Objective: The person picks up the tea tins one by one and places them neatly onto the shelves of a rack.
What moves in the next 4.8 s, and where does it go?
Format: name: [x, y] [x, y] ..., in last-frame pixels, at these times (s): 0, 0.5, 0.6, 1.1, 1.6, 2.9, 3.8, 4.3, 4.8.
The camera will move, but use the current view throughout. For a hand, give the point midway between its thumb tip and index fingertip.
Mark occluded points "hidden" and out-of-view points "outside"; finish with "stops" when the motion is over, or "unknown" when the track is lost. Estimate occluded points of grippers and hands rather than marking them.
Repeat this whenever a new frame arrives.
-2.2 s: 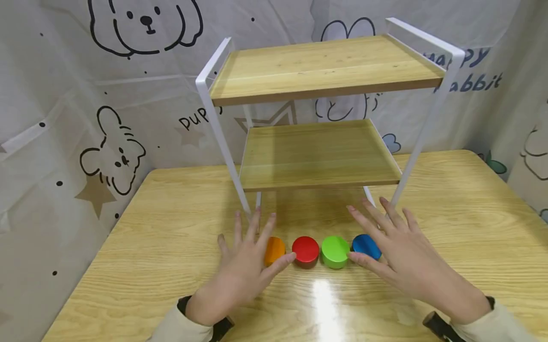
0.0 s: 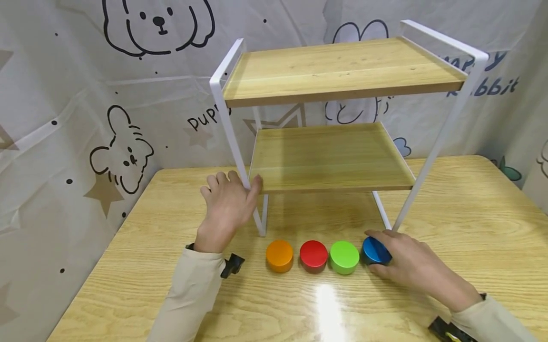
blue round tea tin: [376, 252] [377, 249] [377, 247] [377, 245] [377, 242] [375, 242] [367, 242] [353, 232] [341, 219]
right hand: [364, 250] [367, 247] [366, 246] [364, 241] [364, 240] [363, 237] [355, 238] [340, 228] [330, 214]

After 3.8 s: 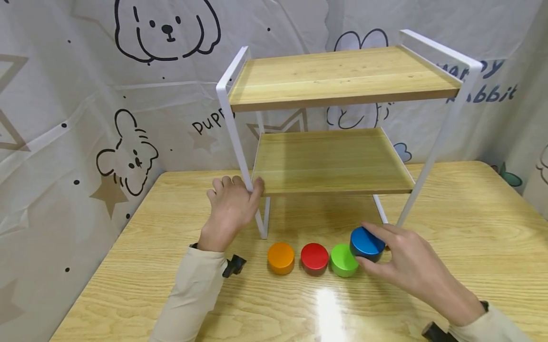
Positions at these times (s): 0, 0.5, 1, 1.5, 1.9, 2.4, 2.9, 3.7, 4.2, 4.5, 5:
blue round tea tin: [367, 244] [353, 234] [341, 221] [321, 208] [304, 202] [290, 181] [280, 176] stops
right hand: [356, 240] [341, 230] [330, 216] [312, 206] [296, 198] [284, 180] [275, 172] [277, 172] [278, 168] [285, 170] [307, 181]

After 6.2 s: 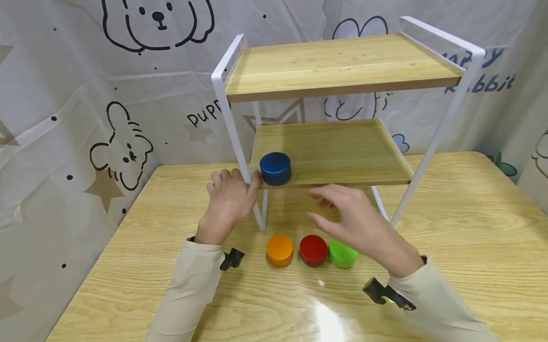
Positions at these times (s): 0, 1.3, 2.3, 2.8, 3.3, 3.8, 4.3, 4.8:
right hand: [308, 206] [342, 247] [337, 243] stops

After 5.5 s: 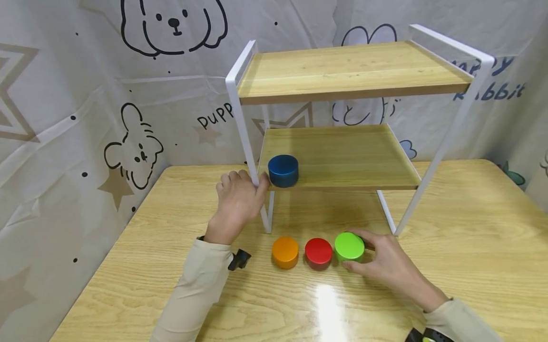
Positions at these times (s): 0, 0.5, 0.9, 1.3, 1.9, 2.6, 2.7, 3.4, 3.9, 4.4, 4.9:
green round tea tin: [349, 248] [347, 247] [347, 236] [342, 228] [336, 220] [330, 207] [330, 203] [329, 189] [327, 180] [324, 172] [322, 167]
right hand: [342, 247] [341, 244] [340, 235] [335, 227] [329, 219] [323, 208] [324, 205] [321, 190] [322, 181] [318, 173] [315, 169]

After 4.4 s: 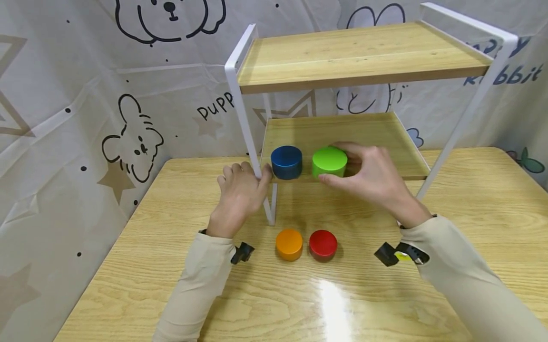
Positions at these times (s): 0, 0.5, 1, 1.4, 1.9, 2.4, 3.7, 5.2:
right hand: [322, 165] [319, 160] [319, 160] [319, 158] [320, 160] [322, 159] [368, 179] [320, 242]

